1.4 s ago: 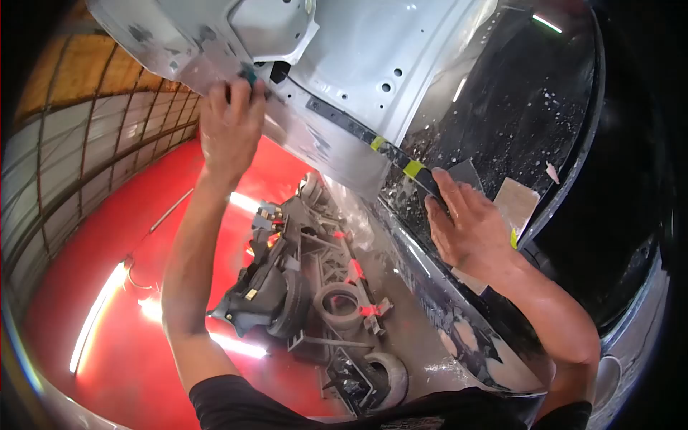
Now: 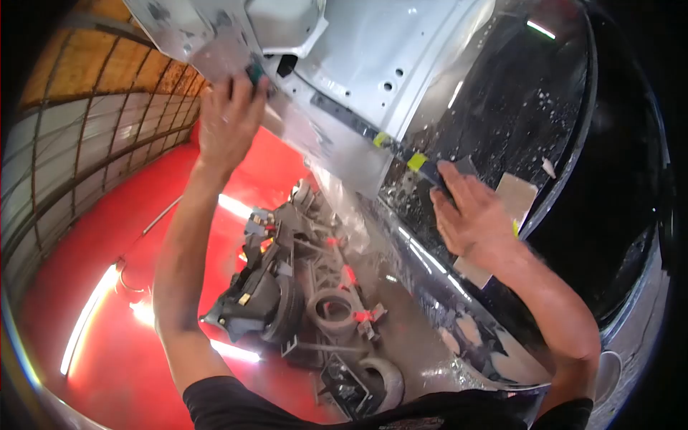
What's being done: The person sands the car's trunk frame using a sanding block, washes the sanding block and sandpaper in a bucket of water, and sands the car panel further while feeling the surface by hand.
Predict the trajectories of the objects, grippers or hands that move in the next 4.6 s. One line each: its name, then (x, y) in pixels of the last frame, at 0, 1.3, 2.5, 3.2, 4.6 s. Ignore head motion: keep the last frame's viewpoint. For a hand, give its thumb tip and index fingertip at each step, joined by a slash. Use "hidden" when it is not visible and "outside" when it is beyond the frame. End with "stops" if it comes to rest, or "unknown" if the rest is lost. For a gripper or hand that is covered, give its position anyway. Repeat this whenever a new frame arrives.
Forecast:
teal sanding block wrapped in sandpaper: (254, 74) (269, 105) (256, 72) (255, 70) (294, 118)
left hand: (254, 105)/(262, 80) (272, 125)/(277, 101) (266, 100)/(266, 79) (264, 100)/(264, 80) (307, 136)/(307, 117)

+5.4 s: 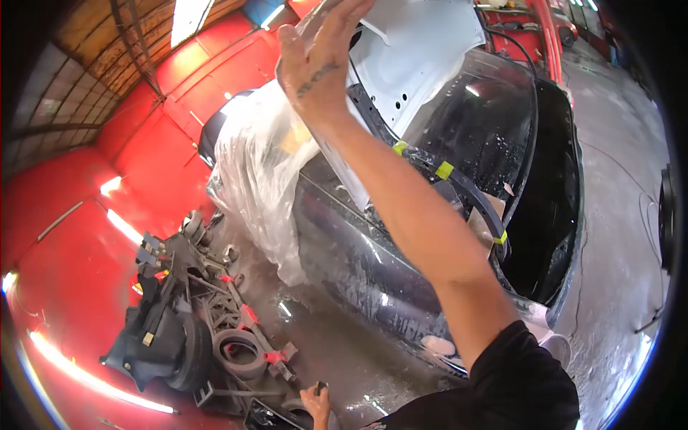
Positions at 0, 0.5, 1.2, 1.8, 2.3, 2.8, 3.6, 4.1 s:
teal sanding block wrapped in sandpaper: (320, 387) (322, 378) (339, 422) (345, 422) (340, 402) (362, 291) (356, 264) (349, 150)
left hand: (325, 389)/(318, 386) (327, 381)/(318, 375) (345, 422)/(338, 421) (350, 423)/(339, 419) (347, 404)/(338, 399) (368, 296)/(343, 283) (352, 272)/(338, 237) (339, 233)/(303, 203)
right hand: (281, 23)/outside (306, 157)/(328, 111) (316, 157)/(329, 109) (317, 150)/(325, 106) (327, 143)/(325, 108) (383, 305)/(369, 279) (354, 285)/(355, 252) (344, 168)/(354, 136)

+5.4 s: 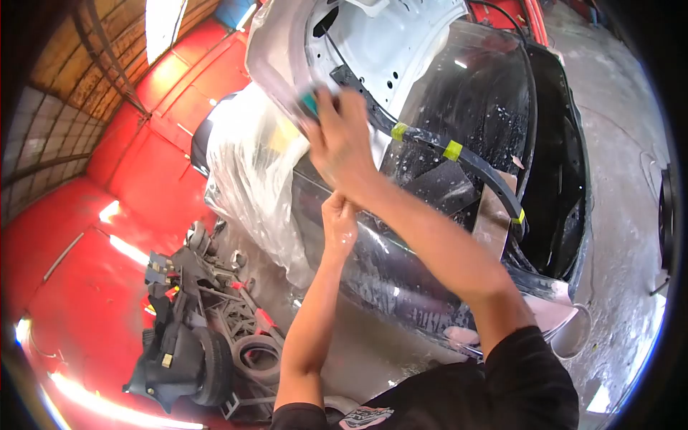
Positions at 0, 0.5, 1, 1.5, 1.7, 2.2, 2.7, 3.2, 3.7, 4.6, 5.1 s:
teal sanding block wrapped in sandpaper: (313, 105) (322, 117) (303, 71) (319, 112) (331, 127) (306, 87) (301, 79) (303, 92) (300, 80) (298, 76) (317, 113)
right hand: (307, 114)/(320, 82) (312, 127)/(326, 94) (296, 100)/(309, 66) (315, 130)/(323, 98) (316, 126)/(325, 94) (303, 115)/(315, 79) (293, 97)/(309, 63) (295, 101)/(312, 68) (295, 99)/(309, 66) (289, 98)/(306, 67) (309, 120)/(319, 86)

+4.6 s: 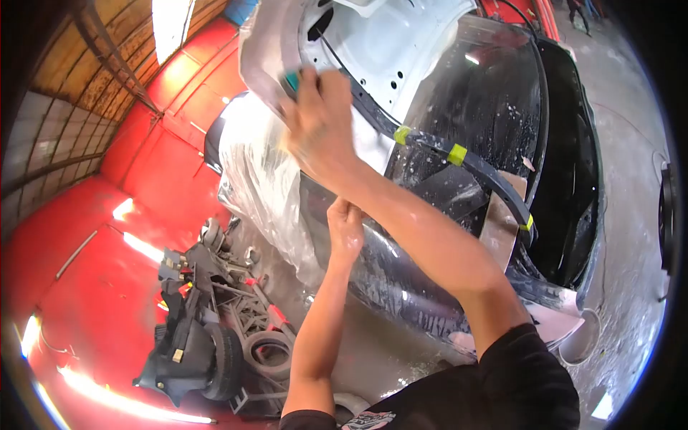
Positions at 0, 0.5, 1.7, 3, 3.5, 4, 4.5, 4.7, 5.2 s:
teal sanding block wrapped in sandpaper: (295, 83) (315, 119) (305, 103) (452, 148) (466, 151) stops
left hand: (360, 197)/(367, 198) (356, 198)/(367, 195) (362, 200)/(368, 203) (301, 172)/(313, 130) (287, 118)/(306, 78) (330, 185)/(344, 149) (293, 154)/(312, 110) (275, 145)/(307, 101) (282, 138)/(304, 100)
right hand: (287, 106)/(302, 73) (308, 126)/(316, 91) (306, 124)/(315, 86) (446, 165)/(452, 126) (464, 177)/(469, 133) stops

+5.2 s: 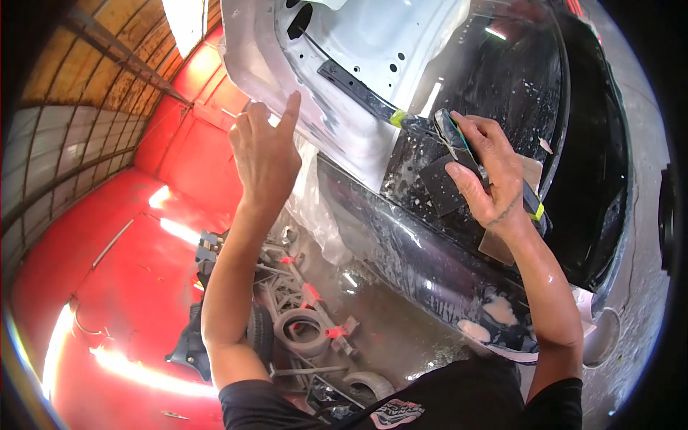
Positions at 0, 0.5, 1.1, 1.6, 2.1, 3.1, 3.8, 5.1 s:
teal sanding block wrapped in sandpaper: (454, 138) (342, 121) (291, 107) (282, 92) (284, 99) (294, 112) (288, 102) (296, 110)
left hand: (279, 133)/(295, 96) (292, 137)/(269, 115) (291, 128)/(302, 118) (291, 127)/(302, 120) (293, 132)/(303, 122) (294, 135)/(306, 126) stops
right hand: (452, 167)/(457, 118) (336, 147)/(340, 103) (292, 125)/(290, 92) (285, 111)/(283, 81) (283, 114)/(282, 84) (296, 128)/(291, 96) (292, 121)/(282, 89) (307, 134)/(297, 96)

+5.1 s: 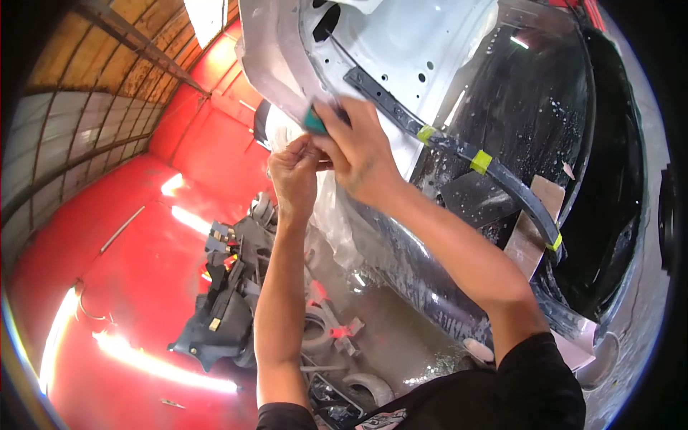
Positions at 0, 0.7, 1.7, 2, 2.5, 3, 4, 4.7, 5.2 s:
teal sanding block wrapped in sandpaper: (319, 119) (317, 116) (311, 106) (313, 108) (304, 102) (324, 126) (301, 96) (314, 105) (378, 112)
left hand: (316, 147)/(327, 133) (317, 139)/(326, 130) (317, 145)/(326, 135) (318, 144)/(328, 131) (318, 149)/(327, 132) (319, 150)/(327, 130) (317, 147)/(326, 136) (314, 142)/(324, 139) (310, 135)/(312, 134)
right hand: (329, 145)/(322, 106) (323, 140)/(317, 102) (315, 134)/(310, 95) (317, 129)/(311, 96) (308, 129)/(305, 91) (327, 143)/(324, 106) (305, 120)/(298, 82) (313, 138)/(312, 92) (379, 140)/(380, 96)

